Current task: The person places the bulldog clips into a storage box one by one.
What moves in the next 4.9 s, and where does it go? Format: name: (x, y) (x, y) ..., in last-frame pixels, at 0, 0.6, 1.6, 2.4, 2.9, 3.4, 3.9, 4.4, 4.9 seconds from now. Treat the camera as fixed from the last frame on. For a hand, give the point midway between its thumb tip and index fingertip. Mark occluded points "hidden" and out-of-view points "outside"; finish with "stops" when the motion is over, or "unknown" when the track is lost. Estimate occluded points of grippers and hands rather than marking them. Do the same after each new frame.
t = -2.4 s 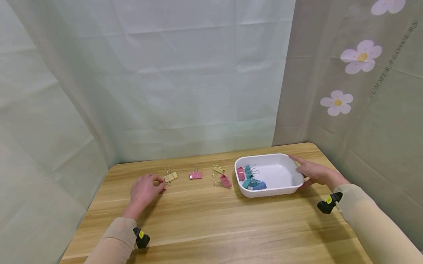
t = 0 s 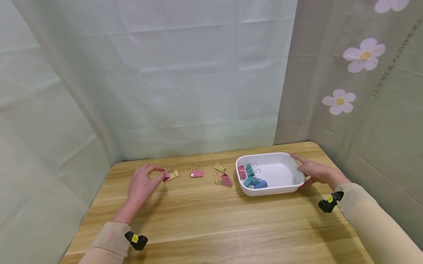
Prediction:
small pink binder clip: (166, 176) (173, 170) (189, 164) (199, 163) (207, 164) (215, 163) (221, 164) (226, 164) (235, 165)
left hand: (157, 173) (164, 167) (181, 161) (190, 160) (200, 160) (207, 160) (214, 159) (219, 160) (228, 161)

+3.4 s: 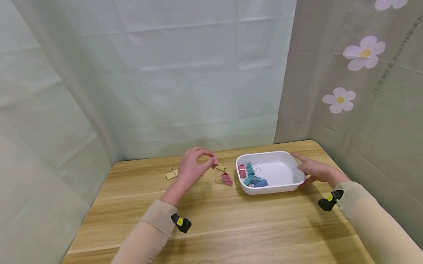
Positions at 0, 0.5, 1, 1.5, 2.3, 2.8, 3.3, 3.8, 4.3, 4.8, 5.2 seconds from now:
small pink binder clip: (215, 162) (221, 163) (226, 163) (235, 164) (246, 165) (250, 165) (253, 166) (251, 166) (245, 174) stops
left hand: (207, 159) (214, 158) (220, 159) (228, 159) (240, 160) (245, 161) (247, 162) (245, 162) (241, 159) (240, 159) (236, 158)

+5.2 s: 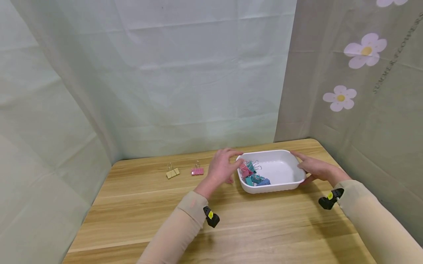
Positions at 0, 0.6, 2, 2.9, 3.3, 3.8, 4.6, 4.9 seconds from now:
left hand: (236, 157) (232, 156) (216, 158) (211, 169) (210, 172) (210, 177) (210, 180) (210, 180)

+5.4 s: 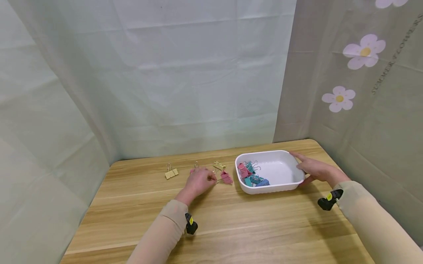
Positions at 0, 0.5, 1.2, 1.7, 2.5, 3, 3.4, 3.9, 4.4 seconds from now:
large pink binder clip: (226, 178) (226, 178) (225, 177) (223, 176) (222, 172) (220, 168) (220, 165) (219, 163) (219, 162)
left hand: (209, 183) (208, 183) (206, 182) (204, 181) (202, 177) (202, 174) (200, 171) (199, 169) (199, 167)

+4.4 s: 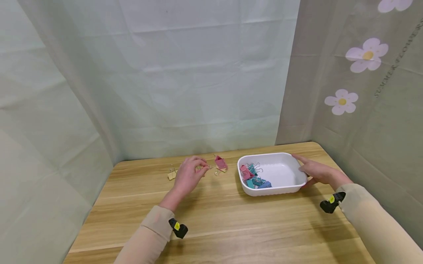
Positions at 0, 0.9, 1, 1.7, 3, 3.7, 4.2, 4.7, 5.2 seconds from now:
large pink binder clip: (221, 163) (227, 158) (229, 158) (241, 160) (254, 163) (257, 164) (259, 165) (262, 168) (276, 177)
left hand: (202, 168) (207, 163) (209, 163) (220, 165) (234, 166) (237, 168) (238, 168) (242, 169) (242, 164)

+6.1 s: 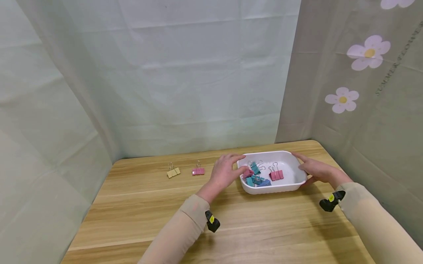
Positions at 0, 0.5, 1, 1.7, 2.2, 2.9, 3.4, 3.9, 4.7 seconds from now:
left hand: (240, 162) (237, 160) (232, 160) (222, 160) (212, 161) (202, 159) (195, 158) (190, 158) (189, 159)

